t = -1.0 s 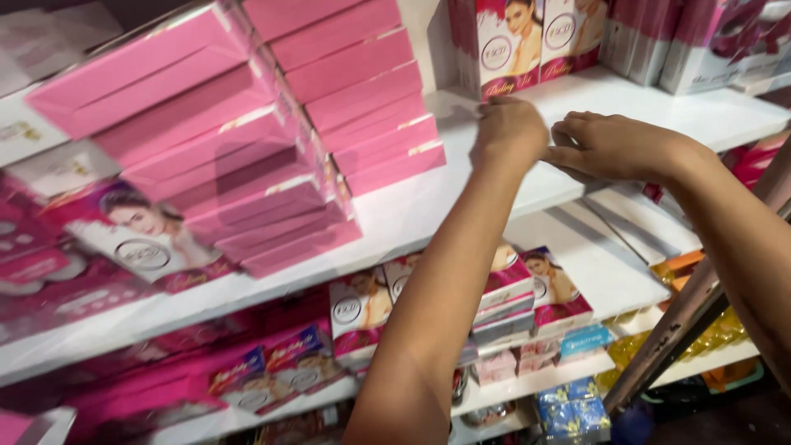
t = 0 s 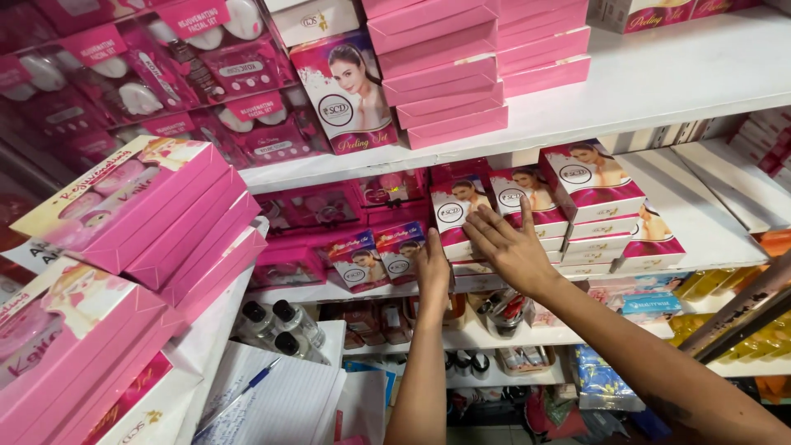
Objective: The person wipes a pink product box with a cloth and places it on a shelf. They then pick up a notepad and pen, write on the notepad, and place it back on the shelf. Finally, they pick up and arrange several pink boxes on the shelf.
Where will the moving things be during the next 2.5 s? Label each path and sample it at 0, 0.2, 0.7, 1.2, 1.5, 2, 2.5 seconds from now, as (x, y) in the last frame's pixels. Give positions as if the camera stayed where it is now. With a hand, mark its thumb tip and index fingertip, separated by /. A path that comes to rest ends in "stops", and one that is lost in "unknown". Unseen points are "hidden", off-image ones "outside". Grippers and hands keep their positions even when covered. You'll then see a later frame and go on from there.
pink and white Peeling Set box: (461, 213) (449, 221) (464, 227) (515, 236) (540, 218) (681, 47) (678, 11)
pink and white Peeling Set box: (591, 179) (591, 179) (591, 179) (575, 187) (663, 224) outside outside
left hand: (433, 231)/(445, 241) (429, 227)/(437, 230) (444, 230)/(451, 225) (486, 233)/(490, 234) (512, 208)/(498, 207) (677, 44)/(633, 34) (685, 25)/(629, 1)
right hand: (483, 252)/(466, 222) (476, 263)/(455, 236) (559, 213)/(602, 152) (569, 213)/(597, 167) (681, 257)/(693, 199) (775, 105)/outside (724, 69)/outside

